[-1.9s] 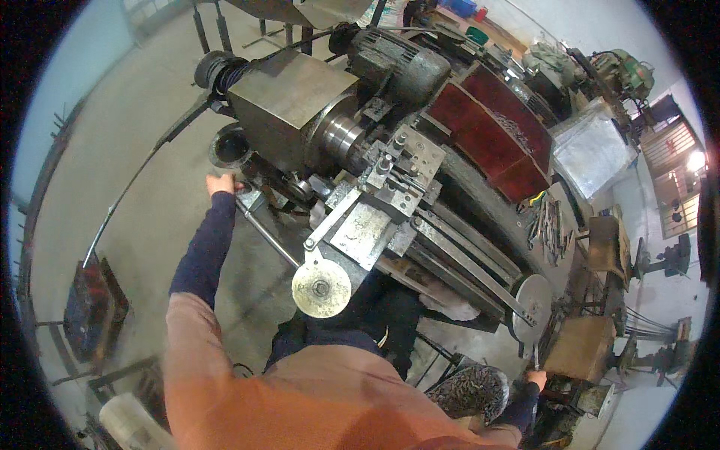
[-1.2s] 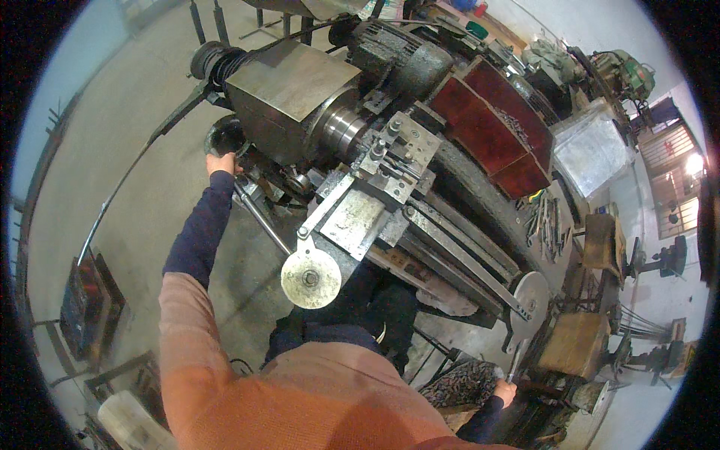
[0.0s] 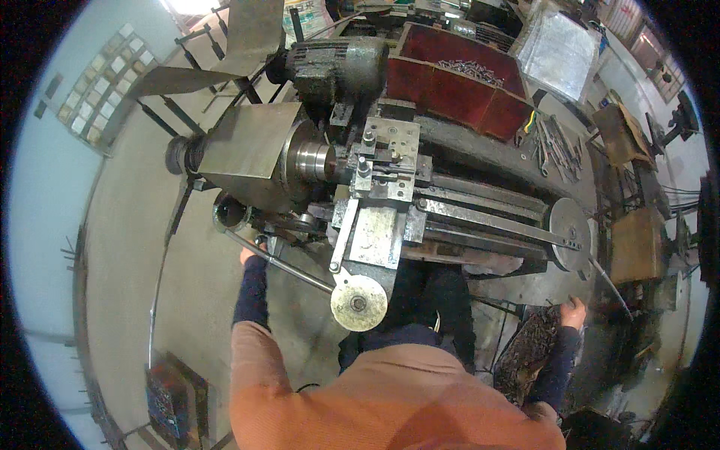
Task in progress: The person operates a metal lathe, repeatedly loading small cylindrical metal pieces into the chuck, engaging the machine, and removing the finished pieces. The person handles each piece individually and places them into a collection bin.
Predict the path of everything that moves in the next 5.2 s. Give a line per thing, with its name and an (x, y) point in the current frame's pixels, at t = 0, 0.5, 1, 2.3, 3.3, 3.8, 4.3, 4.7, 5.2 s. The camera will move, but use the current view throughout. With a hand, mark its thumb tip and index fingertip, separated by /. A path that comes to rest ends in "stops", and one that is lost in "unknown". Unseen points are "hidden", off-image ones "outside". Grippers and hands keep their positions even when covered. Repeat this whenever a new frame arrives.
small cylindrical metal piece: hidden hidden hidden (390, 255) (408, 253) hidden hidden hidden hidden
long curved chuck lever: (164, 254) (164, 254) (154, 280) (195, 280) stops
left hand: (265, 246)/(253, 245) (258, 264)/(250, 261) (156, 288)/(152, 294) (377, 253)/(393, 262) (391, 258)/(403, 271) (302, 243)/(312, 244) (291, 234)/(286, 222) (275, 229)/(271, 220) (282, 228)/(277, 224)
right hand: (565, 306)/(572, 296) (562, 228)/(565, 210) (333, 174)/(334, 161) (408, 288)/(394, 272) (429, 288)/(410, 267) (487, 116)/(487, 79) (579, 332)/(585, 322) (543, 380)/(547, 381) (531, 394)/(538, 391)

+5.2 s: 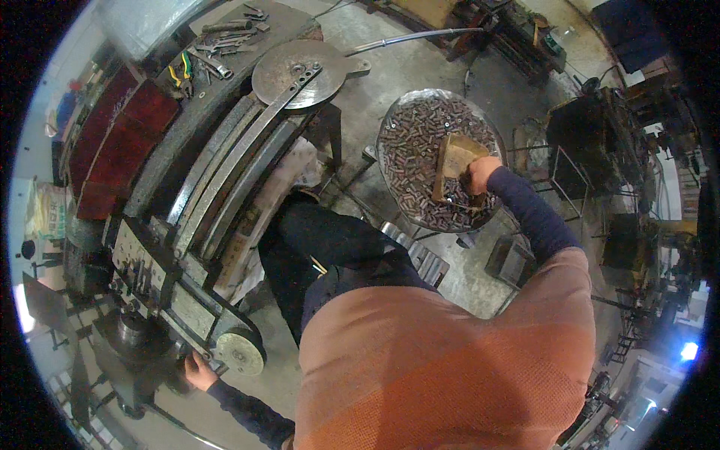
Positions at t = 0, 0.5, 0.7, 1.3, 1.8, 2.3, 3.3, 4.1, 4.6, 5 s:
small cylindrical metal piece: hidden hidden (266, 216) (209, 292) (207, 308) (208, 312) (217, 310) (209, 309) (197, 333) (140, 304)
left hand: (192, 352)/(191, 352) (185, 362)/(179, 358) (190, 349)/(182, 338) (208, 313)/(211, 299) (201, 316)/(221, 307) (208, 316)/(229, 315) (210, 317)/(232, 310) (208, 315)/(224, 308) (199, 338)/(207, 330) outside
right hand: (478, 189)/(481, 179) (426, 167)/(408, 150) (315, 232)/(279, 222) (249, 291)/(220, 298) (247, 311)/(212, 313) (239, 323)/(211, 328) (255, 314)/(223, 317) (248, 312)/(214, 319) (220, 329)/(203, 339) (145, 297)/(138, 297)

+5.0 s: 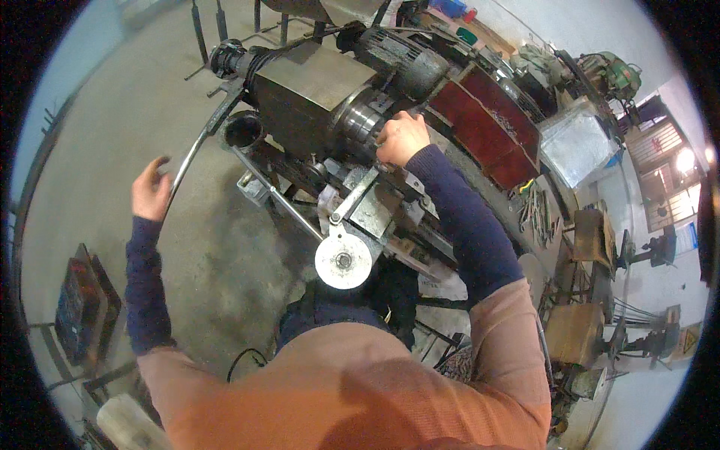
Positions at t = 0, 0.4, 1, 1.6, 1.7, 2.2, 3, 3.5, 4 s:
long curved chuck lever: (187, 163) (179, 175) (148, 140) (164, 152) stops
steel feed lever with brass disc: (279, 197) (279, 197) (279, 197) (279, 197) (279, 197) (284, 205) (286, 212) (287, 209) (283, 200)
steel feed lever with gray disc: (544, 349) (544, 349) (544, 349) (544, 349) (544, 349) (539, 337) (514, 352) (516, 351) (544, 348)
left hand: (164, 176)/(163, 156) (170, 215)/(162, 202) (124, 170)/(123, 163) (228, 177)/(227, 172) (234, 175)/(232, 169) (239, 152)/(237, 157) stops
right hand: (387, 150)/(383, 139) (385, 149)/(378, 138) (385, 151)/(380, 140) (506, 279)/(509, 265) (522, 302)/(527, 290) (534, 346)/(542, 342) (504, 366)/(509, 373) (508, 361)/(514, 366) (534, 340)/(547, 339)

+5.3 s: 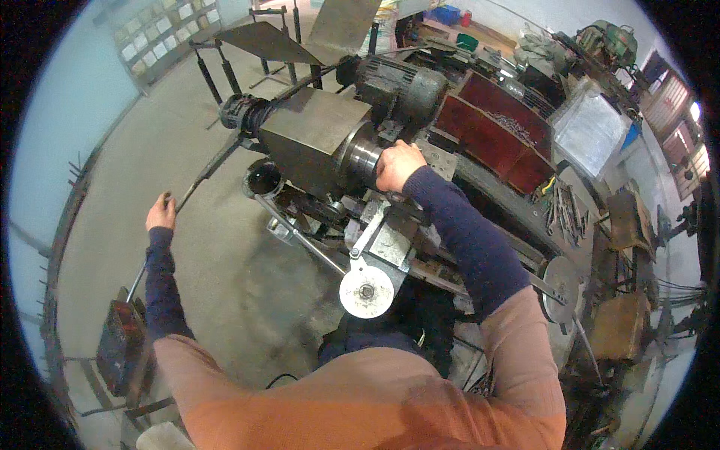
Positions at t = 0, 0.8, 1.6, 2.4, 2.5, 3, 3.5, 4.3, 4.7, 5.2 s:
small cylindrical metal piece: hidden (382, 230) (400, 253) (404, 255) (406, 256) (406, 264) (412, 267) (409, 263) (407, 254) (386, 240)
long curved chuck lever: (183, 199) (212, 233) stops
left hand: (172, 199)/(167, 194) (316, 229)/(316, 228) (391, 245)/(403, 257) (396, 259)/(397, 267) (398, 262)/(399, 268) (399, 273)/(398, 271) (400, 275)/(404, 269) (404, 265)/(400, 270) (397, 249)/(406, 260) (376, 242)/(375, 240)
right hand: (387, 180)/(387, 169) (399, 259)/(388, 240) (407, 278)/(403, 263) (415, 285)/(409, 263) (416, 287)/(409, 265) (421, 292)/(409, 272) (424, 296)/(412, 274) (422, 293)/(412, 273) (414, 287)/(404, 262) (401, 264)/(386, 246)

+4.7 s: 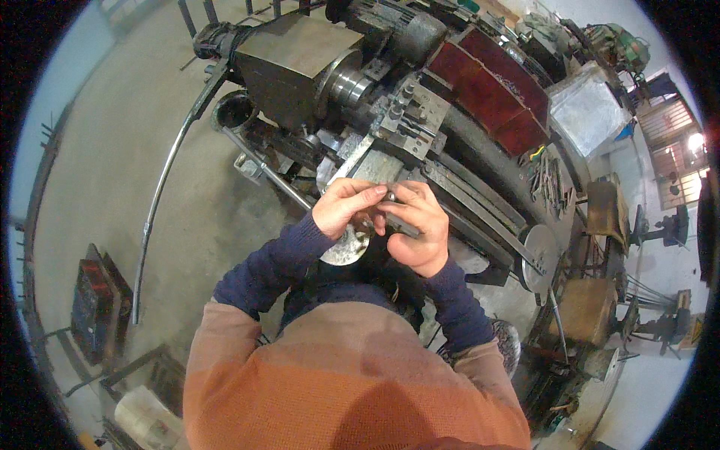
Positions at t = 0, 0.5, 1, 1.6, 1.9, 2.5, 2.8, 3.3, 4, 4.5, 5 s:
small cylindrical metal piece: (390, 195) (368, 177) (367, 105) (373, 107) hidden hidden hidden hidden hidden hidden hidden
long curved chuck lever: (164, 169) (164, 169) (172, 153) (141, 133) (140, 146) stops
steel feed lever with brass disc: (266, 169) (266, 169) (266, 169) (266, 169) (266, 169) (266, 169) (276, 182) (242, 226) stops
steel feed lever with gray disc: (559, 326) (559, 326) (559, 326) (559, 326) (559, 326) (562, 320) (558, 313) (541, 332) (532, 333) stops
lathe tool carriage: (402, 143) (402, 143) (402, 143) (402, 143) (402, 143) (402, 143) (396, 143) (390, 154) stops
left hand: (380, 188)/(388, 202) (356, 178)/(355, 177) (160, 192)/(150, 181) (122, 162)/(121, 157) (174, 144)/(170, 139) (228, 152)/(224, 147) (233, 131)/(223, 126) (179, 209)/(174, 205) (182, 207)/(176, 198) (180, 212)/(174, 204) (182, 206)/(177, 197)
right hand: (396, 233)/(387, 204) (383, 206)/(368, 183) (377, 112)/(373, 103) (381, 116)/(378, 105) (413, 134)/(409, 110) (549, 297)/(557, 288) (549, 315)/(556, 313) (531, 344)/(534, 345) (517, 355)/(523, 358) stops

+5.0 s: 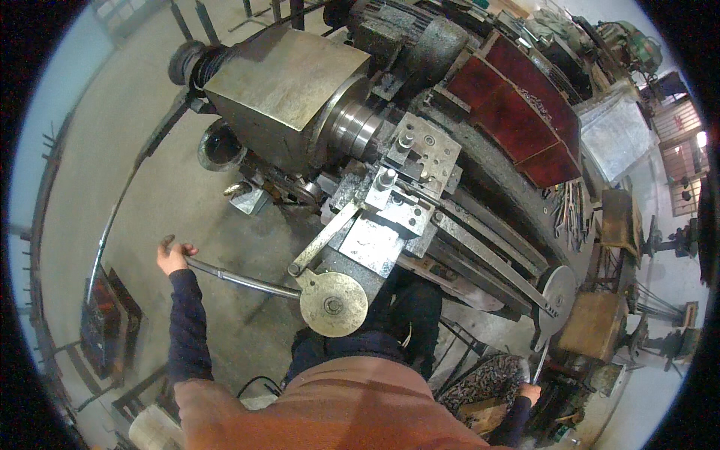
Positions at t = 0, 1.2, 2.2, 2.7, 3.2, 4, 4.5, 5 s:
small cylindrical metal piece: hidden hidden hidden hidden hidden (374, 205) (370, 210) (377, 137)
long curved chuck lever: (124, 191) (124, 191) (124, 191) (124, 191) (134, 188) (129, 242) (129, 242) (151, 210)
steel feed lever with gray disc: (540, 366) (537, 364) (564, 377) (564, 377) (564, 377) (564, 377) (564, 377) hidden
left hand: (177, 245)/(171, 234) (176, 245)/(172, 238) (246, 188)/(237, 188) (239, 197)/(235, 191) (129, 210)/(122, 215) (348, 198)/(371, 216) (365, 217)/(365, 212) (144, 238)/(134, 227)
right hand: (525, 383)/(531, 388) (521, 383)/(527, 388) (530, 365)/(546, 359) (574, 284)/(581, 267) (372, 136)/(375, 128) (399, 259)/(373, 222) (389, 252)/(374, 229) (382, 142)/(382, 135)

